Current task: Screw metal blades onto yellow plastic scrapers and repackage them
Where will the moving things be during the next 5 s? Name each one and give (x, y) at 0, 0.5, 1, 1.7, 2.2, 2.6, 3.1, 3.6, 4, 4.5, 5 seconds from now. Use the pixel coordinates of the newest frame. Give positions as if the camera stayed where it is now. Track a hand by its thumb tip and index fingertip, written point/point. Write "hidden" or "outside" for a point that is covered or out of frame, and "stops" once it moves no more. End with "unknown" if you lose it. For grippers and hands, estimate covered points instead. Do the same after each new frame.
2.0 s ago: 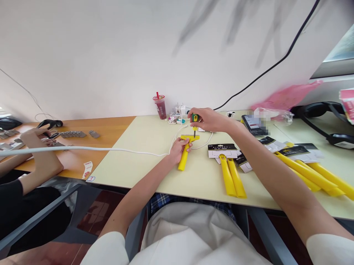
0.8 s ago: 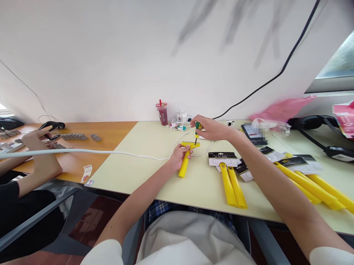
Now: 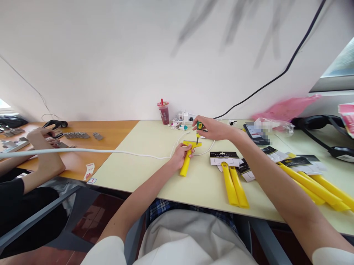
green and yellow screwdriver: (199, 129) (199, 128) (199, 129) (198, 127) (196, 130) (197, 129) (195, 128) (222, 104) (216, 117) (217, 130) (211, 127)
yellow plastic scraper: (187, 156) (187, 156) (187, 156) (188, 155) (187, 156) (188, 156) (188, 154) (188, 147) (186, 145) (187, 147) (182, 115)
left hand: (194, 145)/(186, 144) (194, 145)/(186, 144) (193, 145)/(186, 143) (195, 144)/(188, 144) (193, 145)/(187, 144) (194, 145)/(187, 144) (193, 142)/(187, 143) (192, 138)/(187, 135) (189, 137)/(184, 134) (190, 136)/(185, 135) (181, 103)/(178, 104)
right hand: (195, 132)/(194, 128) (196, 132)/(195, 129) (196, 133)/(195, 130) (189, 129)/(192, 124) (194, 136)/(190, 132) (191, 136)/(193, 131) (192, 133)/(191, 130) (211, 108)/(208, 99) (210, 122)/(213, 119) (208, 138)/(216, 133) (205, 136)/(208, 131)

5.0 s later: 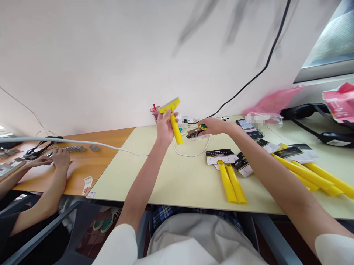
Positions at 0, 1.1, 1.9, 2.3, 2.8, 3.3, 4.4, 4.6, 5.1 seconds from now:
green and yellow screwdriver: (204, 127) (199, 133) (199, 130) (199, 128) (203, 120) (214, 117) (336, 152) (328, 168) (247, 157)
yellow plastic scraper: (174, 119) (172, 111) (183, 119) (176, 121) (185, 129) (187, 115) (213, 177) (208, 165) (184, 160)
black and white packaging card: (195, 133) (184, 135) (186, 139) (181, 134) (182, 118) (183, 105) (207, 152) (203, 152) (177, 146)
pair of packaged yellow scrapers: (228, 176) (228, 176) (228, 176) (228, 176) (228, 176) (228, 176) (228, 176) (232, 178) (198, 161)
pile of packaged yellow scrapers: (300, 169) (300, 169) (300, 169) (300, 169) (300, 169) (300, 169) (300, 169) (286, 171) (225, 159)
left hand: (171, 108)/(168, 109) (173, 96)/(169, 94) (185, 106)/(177, 107) (173, 105)/(168, 108) (191, 115)/(187, 118) (191, 121)/(185, 94) (216, 168)/(215, 155) (239, 207)/(246, 185) (200, 184)/(207, 167)
right hand: (199, 137)/(201, 132) (194, 141)/(194, 139) (193, 137)/(198, 135) (194, 131)/(196, 132) (197, 119)/(196, 120) (201, 115)/(198, 115) (296, 157)/(342, 161) (296, 167)/(321, 171) (230, 155)/(246, 158)

